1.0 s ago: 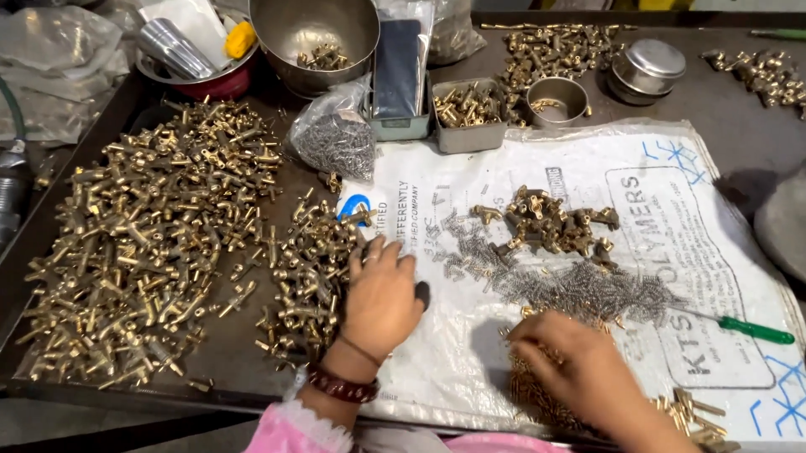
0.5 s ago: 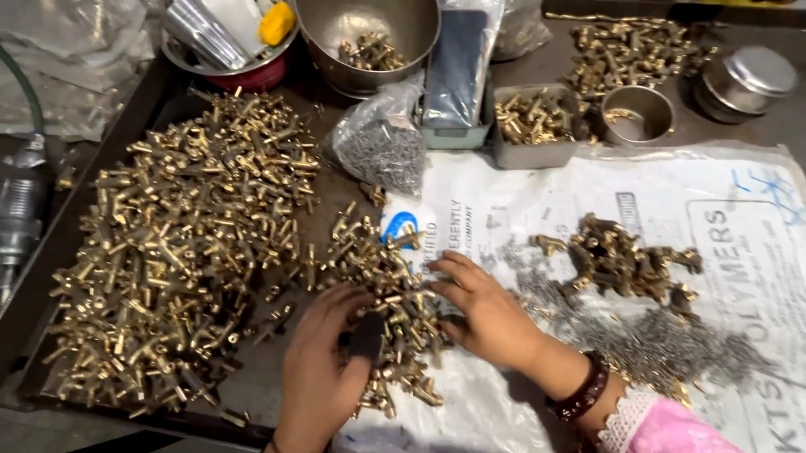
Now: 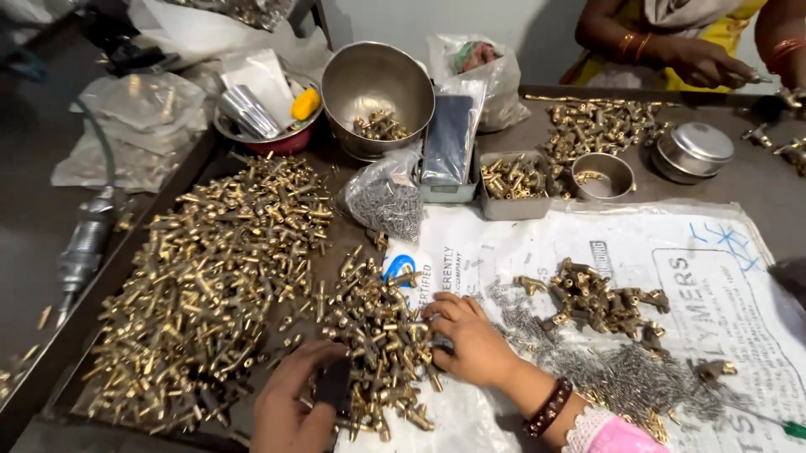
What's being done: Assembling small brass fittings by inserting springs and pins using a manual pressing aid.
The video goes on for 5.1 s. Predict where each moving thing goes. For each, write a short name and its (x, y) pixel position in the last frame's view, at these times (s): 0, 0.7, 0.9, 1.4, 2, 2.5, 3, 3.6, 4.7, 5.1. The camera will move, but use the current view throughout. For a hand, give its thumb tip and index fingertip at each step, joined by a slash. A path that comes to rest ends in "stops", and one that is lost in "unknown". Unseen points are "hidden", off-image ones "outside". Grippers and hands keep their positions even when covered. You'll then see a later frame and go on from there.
brass valve fitting: (714, 371) (714, 371) (714, 371) (714, 371) (714, 371) hidden hidden (556, 417) (570, 410) (582, 404)
left hand: (313, 400)/(334, 348) (472, 324)/(494, 286) (476, 243)/(477, 221) (467, 151)/(425, 132) (475, 162)/(434, 134) (596, 403)/(596, 369) (548, 390)/(567, 373) (556, 440)/(572, 421) (564, 434)/(586, 414) (584, 435)/(594, 416)
right hand: (438, 356)/(426, 331) (617, 381)/(616, 363) (607, 394)/(611, 381) (591, 391)/(601, 387) (601, 393)/(613, 382) (672, 374)/(669, 355) (710, 376)/(715, 361) (585, 396)/(583, 368) (594, 417)/(589, 407) (713, 405)/(688, 377)

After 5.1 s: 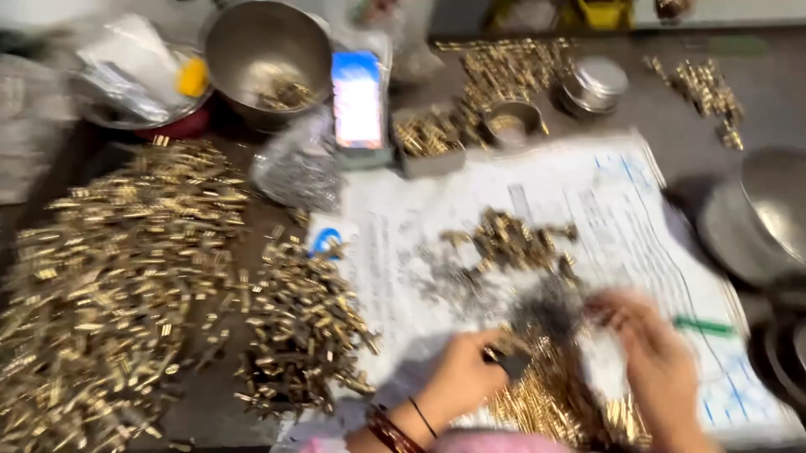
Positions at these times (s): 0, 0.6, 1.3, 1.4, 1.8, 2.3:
brass valve fitting: (506, 341) (456, 332) (460, 326) (461, 326) (467, 332) (494, 362)
small brass pin: hidden hidden hidden hidden (623, 330) (509, 350)
left hand: (513, 367)/(521, 349) (462, 353)/(480, 337) (469, 343)/(485, 325) (465, 349)/(484, 329) (472, 353)/(490, 334) (493, 385)/(506, 365)
right hand: (614, 319)/(594, 299) (590, 390)/(586, 375) (578, 395)/(580, 376) (575, 394)/(580, 373) (619, 338)/(621, 329) (521, 348)/(505, 334)

